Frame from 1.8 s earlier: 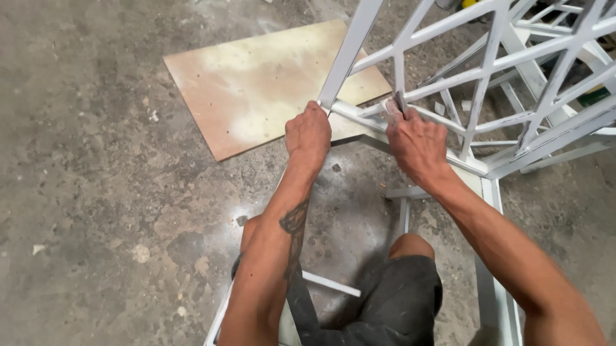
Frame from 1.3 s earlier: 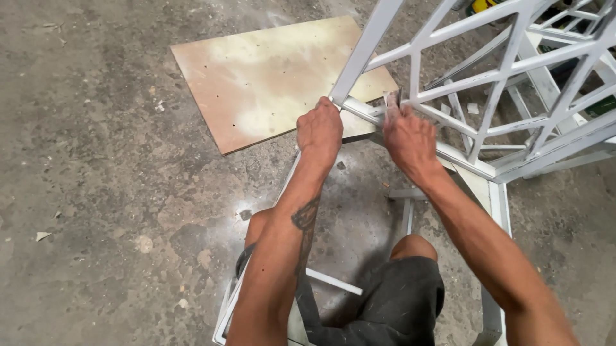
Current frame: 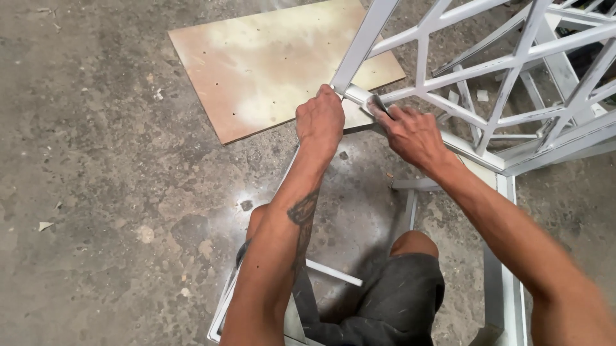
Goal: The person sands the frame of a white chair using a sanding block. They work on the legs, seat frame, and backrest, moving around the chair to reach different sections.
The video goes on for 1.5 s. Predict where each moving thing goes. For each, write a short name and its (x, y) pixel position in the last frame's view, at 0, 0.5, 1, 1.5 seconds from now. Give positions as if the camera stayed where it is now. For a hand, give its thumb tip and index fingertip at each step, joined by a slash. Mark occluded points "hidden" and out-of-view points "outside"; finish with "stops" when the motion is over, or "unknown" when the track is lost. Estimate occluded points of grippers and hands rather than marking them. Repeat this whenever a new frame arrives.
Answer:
gray folded sandpaper block: (377, 105) (398, 109) (389, 108) (387, 106)
right hand: (384, 120)/(378, 113) (393, 118)/(400, 101) (375, 102)/(391, 112) (373, 102)/(389, 112)

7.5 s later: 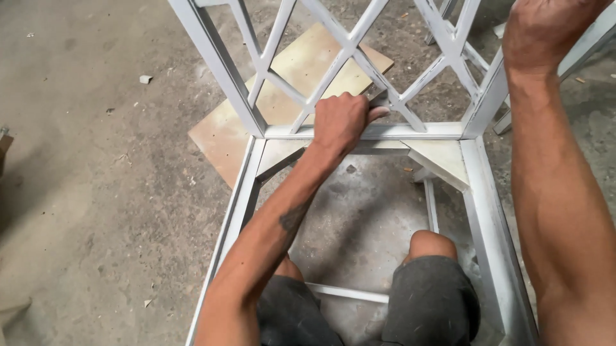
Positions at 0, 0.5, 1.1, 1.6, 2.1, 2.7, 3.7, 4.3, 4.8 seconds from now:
gray folded sandpaper block: (375, 98) (367, 101) (371, 96) (376, 96) (359, 71) (369, 84) (381, 202) (367, 187) (488, 170)
left hand: (382, 110)/(356, 119) (382, 111)/(354, 125) (386, 109)/(352, 124) (394, 103)/(356, 121) (382, 81)/(367, 99) (390, 97)/(370, 109) (390, 214)/(378, 205) (344, 182)/(350, 157) (477, 182)/(455, 135)

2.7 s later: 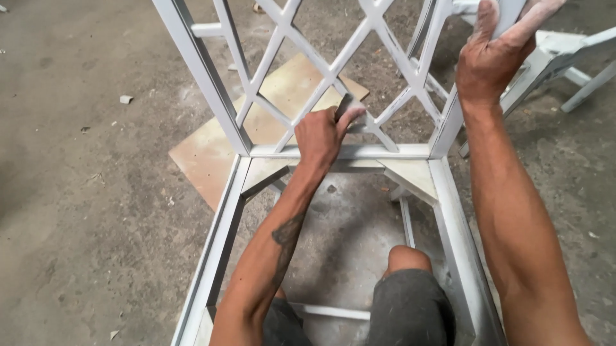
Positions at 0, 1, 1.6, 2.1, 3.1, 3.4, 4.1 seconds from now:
gray folded sandpaper block: (346, 106) (360, 211) (347, 195) (448, 176) (407, 194) (393, 179) (400, 173)
left hand: (365, 116)/(348, 127) (369, 221)/(358, 213) (327, 190)/(332, 169) (441, 189)/(421, 149) (352, 156)/(349, 132) (371, 183)/(372, 177) (374, 159)/(374, 147)
right hand: outside (468, 39)/(515, 7) (342, 190)/(346, 180) (441, 177)/(434, 174) (393, 198)/(401, 193) (387, 189)/(399, 175) (392, 170)/(390, 164)

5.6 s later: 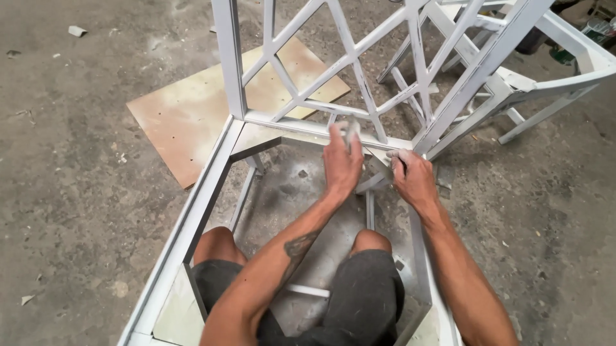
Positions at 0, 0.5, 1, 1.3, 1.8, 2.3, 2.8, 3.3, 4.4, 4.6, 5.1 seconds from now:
gray folded sandpaper block: (348, 131) (351, 96) (350, 101) (352, 116) (375, 132) (396, 116) (425, 96) (479, 7) outside outside outside
left hand: (355, 133)/(352, 126) (355, 105)/(350, 101) (361, 108)/(354, 104) (363, 117)/(349, 113) (372, 140)/(367, 132) (396, 117)/(388, 121) (412, 69)/(409, 46) (384, 67)/(392, 16) (383, 70)/(388, 21) stops
right hand: (393, 156)/(389, 155) (389, 156)/(386, 156) (389, 155)/(386, 157) (390, 156)/(388, 156) (391, 155)/(387, 153) (399, 143)/(422, 107) (419, 109)/(432, 74) (449, 27)/outside outside (483, 2)/outside outside

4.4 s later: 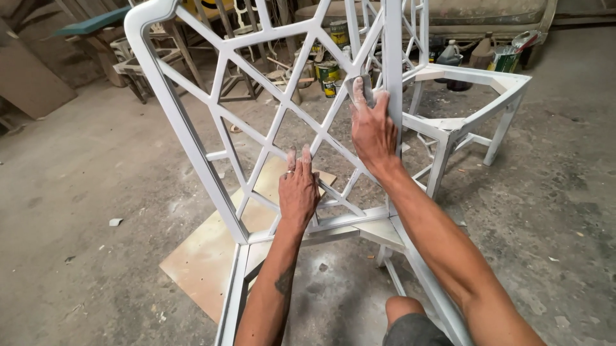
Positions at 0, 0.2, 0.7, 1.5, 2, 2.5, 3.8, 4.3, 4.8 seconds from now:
gray folded sandpaper block: (359, 90) (360, 103) (357, 80) (355, 81) (367, 42) (361, 66) (378, 35) (377, 39) (374, 23)
right hand: (355, 109)/(356, 82) (353, 115)/(355, 88) (352, 101)/(354, 75) (352, 93)/(358, 64) (358, 63)/(367, 34) (354, 81)/(363, 53) (369, 46)/(376, 20) (371, 49)/(377, 25) (374, 39)/(372, 12)

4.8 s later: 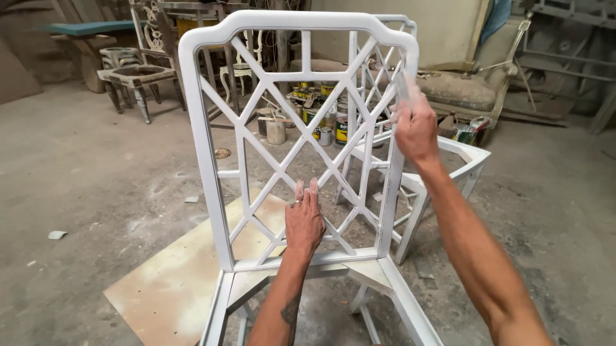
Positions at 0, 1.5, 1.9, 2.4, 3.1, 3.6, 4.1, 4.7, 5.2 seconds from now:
gray folded sandpaper block: (402, 89) (368, 32) (385, 53) (377, 50) (387, 51) (377, 47) (375, 41) (381, 49) (375, 36)
left hand: (320, 209)/(315, 179) (306, 209)/(312, 179) (304, 211)/(312, 180) (304, 213)/(312, 180) (303, 212)/(311, 181) (302, 215)/(310, 180) (299, 216)/(311, 181) (299, 218)/(310, 181) (306, 212)/(311, 182)
right hand: (401, 101)/(401, 81) (366, 39)/(380, 43) (376, 48)/(383, 57) (369, 48)/(380, 52) (382, 50)/(392, 58) (369, 42)/(387, 48) (369, 38)/(382, 43) (377, 47)/(389, 53) (370, 39)/(385, 45)

